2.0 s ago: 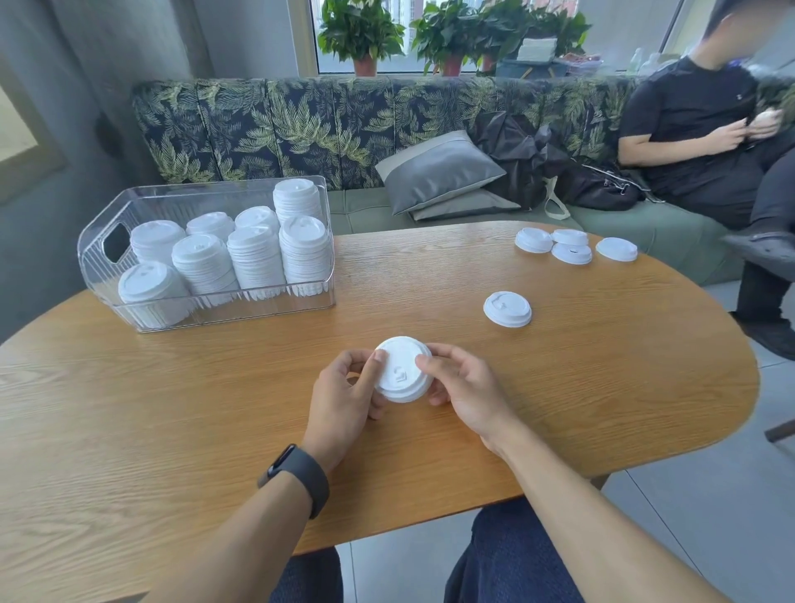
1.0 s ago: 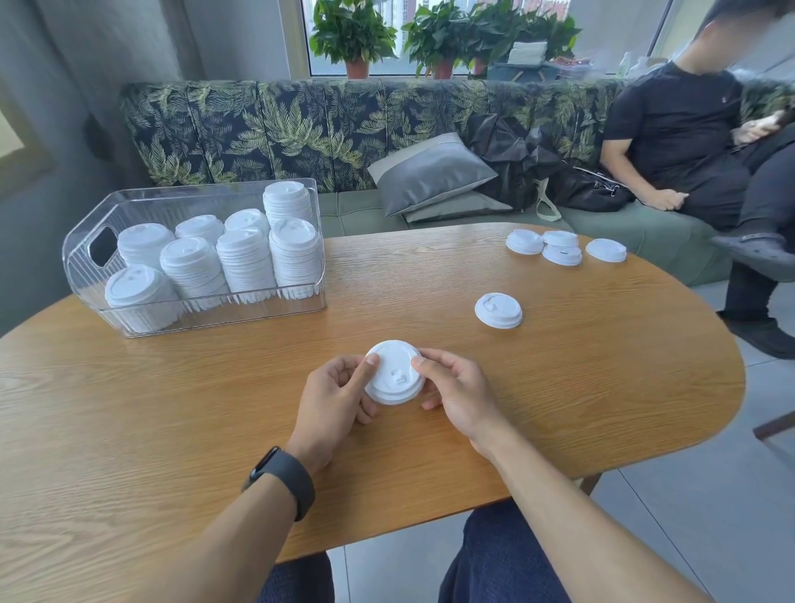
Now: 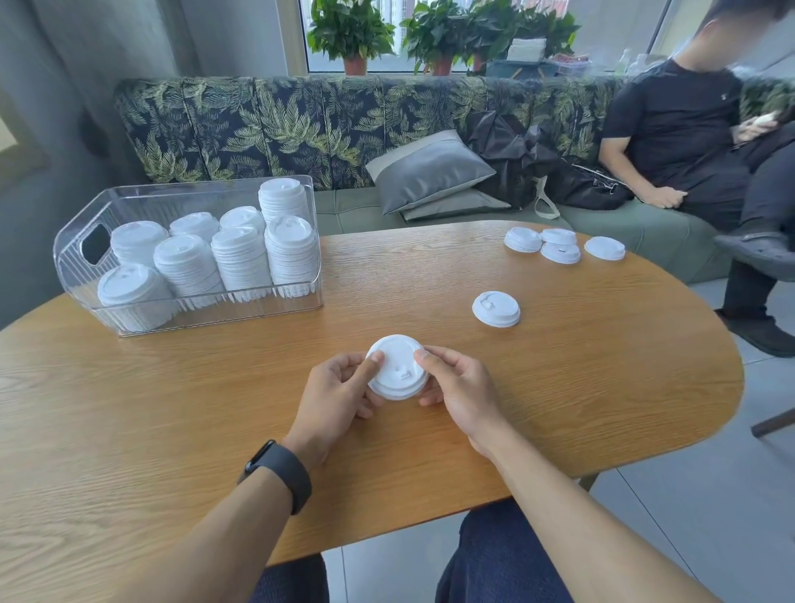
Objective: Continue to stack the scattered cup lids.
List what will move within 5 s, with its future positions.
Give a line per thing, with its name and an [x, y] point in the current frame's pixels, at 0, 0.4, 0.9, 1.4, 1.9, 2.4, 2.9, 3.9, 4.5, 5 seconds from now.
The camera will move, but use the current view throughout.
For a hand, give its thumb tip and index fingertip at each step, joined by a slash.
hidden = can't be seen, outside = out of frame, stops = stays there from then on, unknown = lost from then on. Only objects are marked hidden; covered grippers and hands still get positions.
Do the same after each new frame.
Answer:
stack of white cup lids: [396, 367] [429, 336] [455, 294] [446, 318] [426, 350] [430, 358] [367, 361] [135, 363] [136, 344] [126, 264]
white cup lid: [496, 308] [496, 308] [500, 295] [491, 311] [447, 356] hidden hidden hidden hidden hidden
left hand: [379, 351]/[384, 361] [414, 320]/[412, 331] [441, 283]/[441, 294] [426, 305]/[434, 322] [402, 336]/[410, 348] [414, 343]/[410, 345] [376, 370]/[359, 327] [167, 384]/[113, 368] [164, 365]/[114, 341] [142, 272]/[99, 248]
right hand: [418, 350]/[411, 351] [493, 329]/[507, 318] [478, 307]/[510, 286] [473, 339]/[502, 297] [460, 361]/[444, 329] [442, 344]/[435, 336] [379, 333]/[381, 336] [137, 355]/[164, 343] [170, 318]/[166, 329] [201, 310]/[188, 323]

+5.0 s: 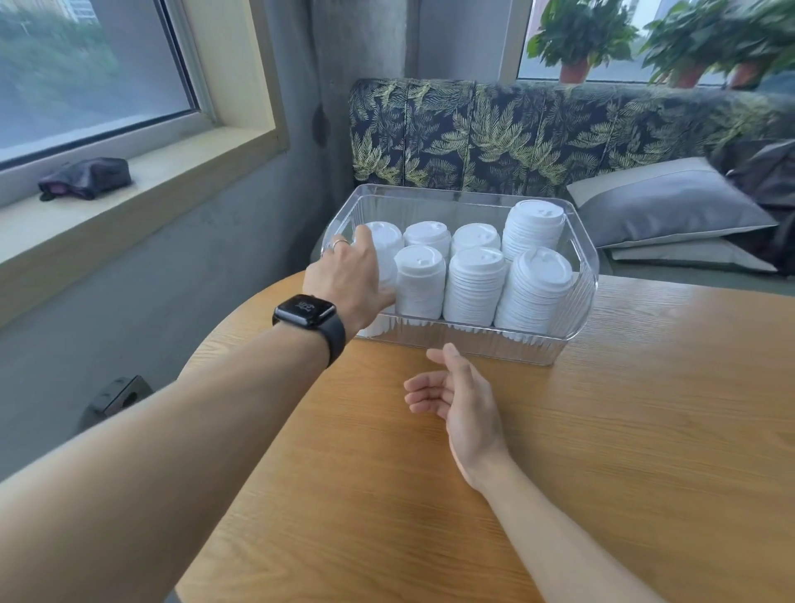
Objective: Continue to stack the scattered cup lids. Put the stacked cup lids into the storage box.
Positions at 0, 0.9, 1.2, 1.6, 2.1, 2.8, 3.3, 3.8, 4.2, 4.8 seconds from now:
stack of white cup lids: [379, 271] [376, 277] [370, 276] stops
white cup lid: outside outside outside outside outside outside outside outside outside [770, 388]
left hand: [391, 283]/[362, 250] [390, 287]/[355, 271] [385, 291]/[350, 271] [386, 327]/[382, 300] [669, 405]/[659, 441] outside outside outside outside outside/[759, 355]
right hand: [449, 346]/[424, 353] [450, 351]/[421, 362] [447, 352]/[420, 367] [500, 371]/[472, 384] [725, 449]/[725, 446] outside outside outside outside outside

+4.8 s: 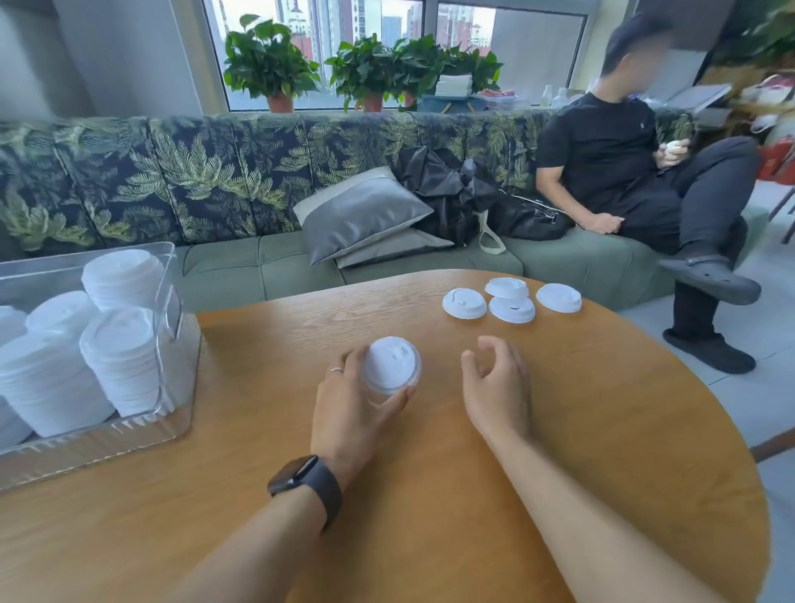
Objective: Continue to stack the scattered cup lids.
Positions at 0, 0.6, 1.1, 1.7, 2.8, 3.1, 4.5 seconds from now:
white cup lid: [390, 366] [403, 334] [387, 340] [325, 460] [362, 466] [366, 473] [440, 355]
white cup lid: [463, 303] [460, 301] [449, 318] [401, 438] [393, 470] hidden hidden
left hand: [410, 387]/[369, 342] [415, 355]/[383, 308] [406, 359]/[374, 321] [351, 500]/[300, 436] [376, 526]/[330, 446] [386, 534]/[336, 445] [426, 350]/[419, 359]
right hand: [468, 352]/[475, 341] [445, 304]/[473, 288] [428, 322]/[471, 294] [379, 464]/[407, 403] [403, 437]/[386, 432] [397, 440]/[374, 439] [510, 350]/[529, 330]

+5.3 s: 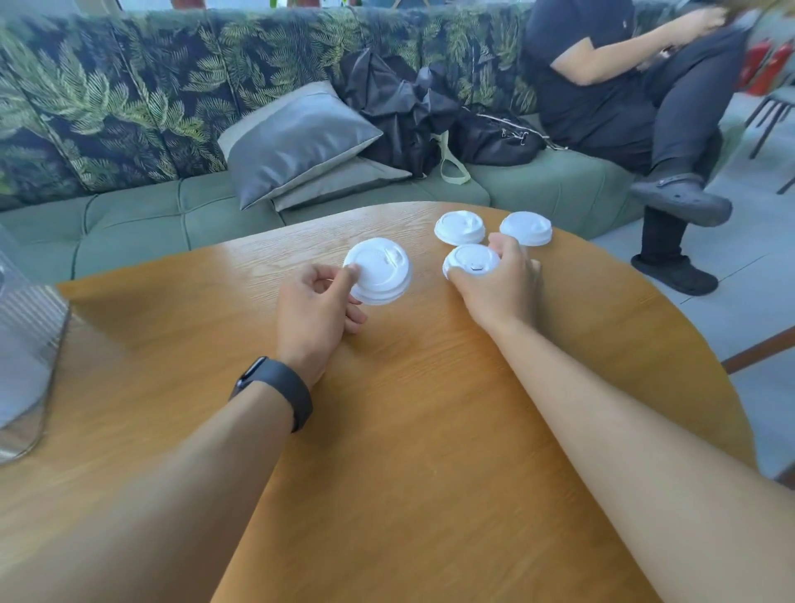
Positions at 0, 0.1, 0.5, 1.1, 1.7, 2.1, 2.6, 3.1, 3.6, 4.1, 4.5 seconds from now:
white cup lid: [376, 270] [377, 280] [350, 359] [313, 439] [336, 440] [343, 452] [343, 455] [355, 391] [385, 297] [398, 275] [386, 272]
white cup lid: [471, 261] [467, 272] [433, 365] [387, 415] [372, 465] hidden hidden hidden hidden hidden hidden
white cup lid: [460, 228] [460, 228] [460, 228] [460, 228] [460, 228] [460, 228] [460, 228] [460, 228] [460, 228] [452, 228] [437, 257]
left hand: [353, 265]/[350, 277] [351, 276]/[350, 286] [313, 361]/[329, 364] [256, 437]/[297, 423] [278, 437]/[311, 423] [295, 445]/[298, 411] [293, 440]/[307, 448] [315, 376]/[323, 391] [359, 274]/[361, 297] [373, 251]/[370, 274] [357, 258]/[359, 286]
right hand: [452, 267]/[487, 238] [450, 283]/[483, 245] [412, 387]/[426, 332] [379, 449]/[404, 364] [407, 426]/[365, 389] [351, 469]/[357, 388] [366, 433]/[357, 402] [430, 346]/[431, 340] [455, 257]/[474, 234] [447, 233]/[471, 208] [421, 276]/[452, 238]

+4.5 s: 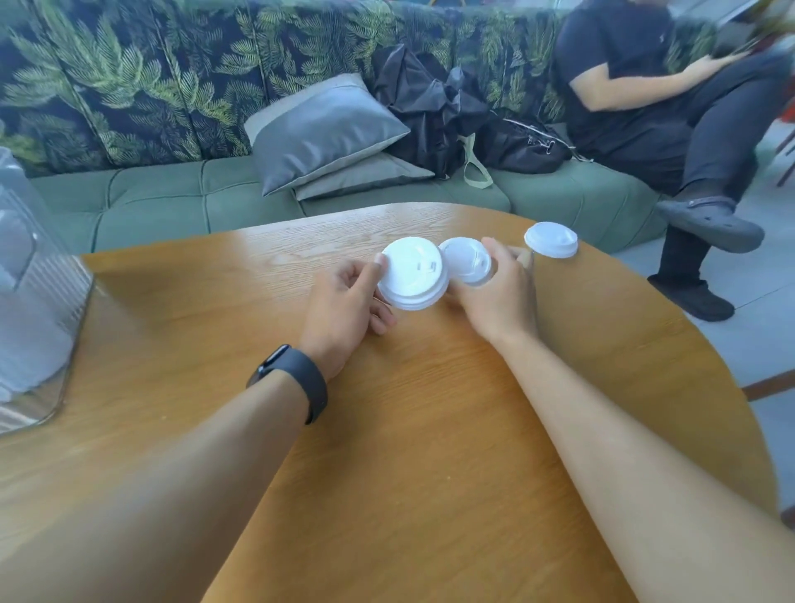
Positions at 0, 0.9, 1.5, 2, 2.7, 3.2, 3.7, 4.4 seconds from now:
white cup lid: [411, 272] [309, 450] [319, 455] [342, 450] [487, 302] [492, 262] [486, 261] [320, 433]
white cup lid: [465, 261] [346, 512] hidden hidden hidden hidden hidden hidden
white cup lid: [551, 240] [551, 240] [551, 240] [551, 240] [551, 240] [550, 238] [534, 258] [412, 433]
left hand: [384, 255]/[382, 284] [253, 439]/[282, 452] [266, 441]/[288, 444] [301, 437]/[318, 433] [469, 285]/[463, 298] [476, 245]/[468, 261] [461, 251]/[466, 269] [277, 435]/[310, 436]
right hand: [444, 278]/[478, 243] [363, 495]/[378, 404] [336, 471]/[359, 417] [374, 445]/[375, 411] [543, 296]/[558, 282] [531, 236]/[588, 224] [514, 274]/[558, 228] [428, 460]/[425, 387]

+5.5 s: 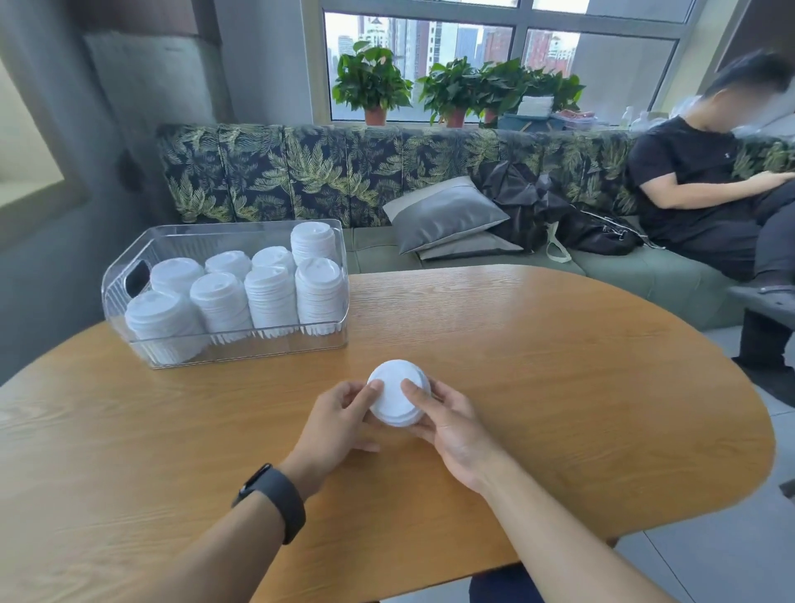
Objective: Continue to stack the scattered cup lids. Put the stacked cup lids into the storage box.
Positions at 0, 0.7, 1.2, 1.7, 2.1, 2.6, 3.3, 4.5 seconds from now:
white cup lid: [399, 392] [233, 375] [183, 379] [206, 390] [206, 382] [157, 295] stops
left hand: [378, 380]/[383, 387] [233, 386]/[217, 357] [213, 396]/[167, 350] [215, 411]/[187, 375] [213, 421]/[190, 389] [176, 330]/[141, 294] [173, 312]/[139, 288] [175, 320]/[139, 283]
right hand: [402, 385]/[394, 378] [248, 364]/[246, 362] [194, 378]/[209, 376] [220, 383]/[220, 373] [214, 373]/[217, 360] [214, 353]/[213, 357] [226, 359]/[225, 366] [242, 369]/[237, 366]

